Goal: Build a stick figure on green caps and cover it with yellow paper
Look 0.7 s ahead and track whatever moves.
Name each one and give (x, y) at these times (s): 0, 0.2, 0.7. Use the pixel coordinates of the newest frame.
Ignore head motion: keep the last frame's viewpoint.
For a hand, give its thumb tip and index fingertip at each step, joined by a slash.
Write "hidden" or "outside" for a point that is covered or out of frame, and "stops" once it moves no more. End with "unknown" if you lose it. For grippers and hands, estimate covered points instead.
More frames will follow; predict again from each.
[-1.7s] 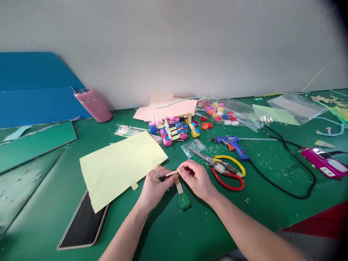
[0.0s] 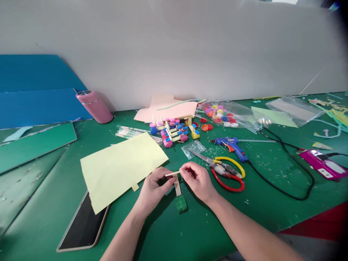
left hand: (175, 178)/(176, 179) (169, 176)/(172, 173) (153, 171)/(151, 159)
right hand: (182, 171)/(181, 175) (191, 163)/(185, 163) (201, 159)/(195, 157)

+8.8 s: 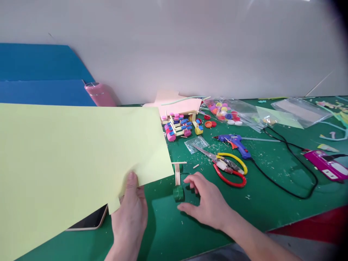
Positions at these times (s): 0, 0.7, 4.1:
large pale yellow paper sheet: (79, 168) (92, 163) (112, 176)
left hand: (134, 176)/(134, 167) (145, 172)/(144, 172) (163, 185)/(161, 175)
right hand: (182, 204)/(185, 185) (188, 190)/(186, 180) (181, 172)/(182, 179)

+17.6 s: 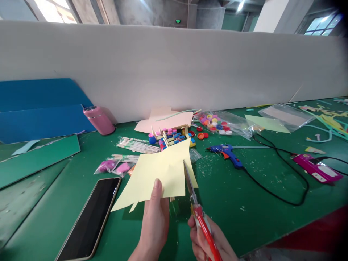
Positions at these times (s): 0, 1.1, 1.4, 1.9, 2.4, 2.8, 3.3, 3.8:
large pale yellow paper sheet: (159, 174) (158, 180) (160, 183) (163, 186) (164, 190) (164, 191) (159, 181) (145, 179)
scissors with red and yellow handles: (197, 210) (199, 210) (200, 208) (202, 209) (203, 209) (202, 209) (200, 213) (222, 221)
left hand: (160, 177)/(165, 167) (164, 185)/(153, 177) (167, 186)/(154, 178) (170, 189)/(155, 180) (170, 193)/(157, 183) (170, 194)/(157, 184) (157, 187)/(149, 178) (129, 182)/(132, 173)
right hand: (198, 224)/(190, 228) (199, 225)/(189, 226) (204, 225)/(190, 223) (204, 224)/(190, 223) (202, 221)/(190, 222) (203, 222)/(190, 222) (204, 232)/(187, 230) (235, 235)/(221, 226)

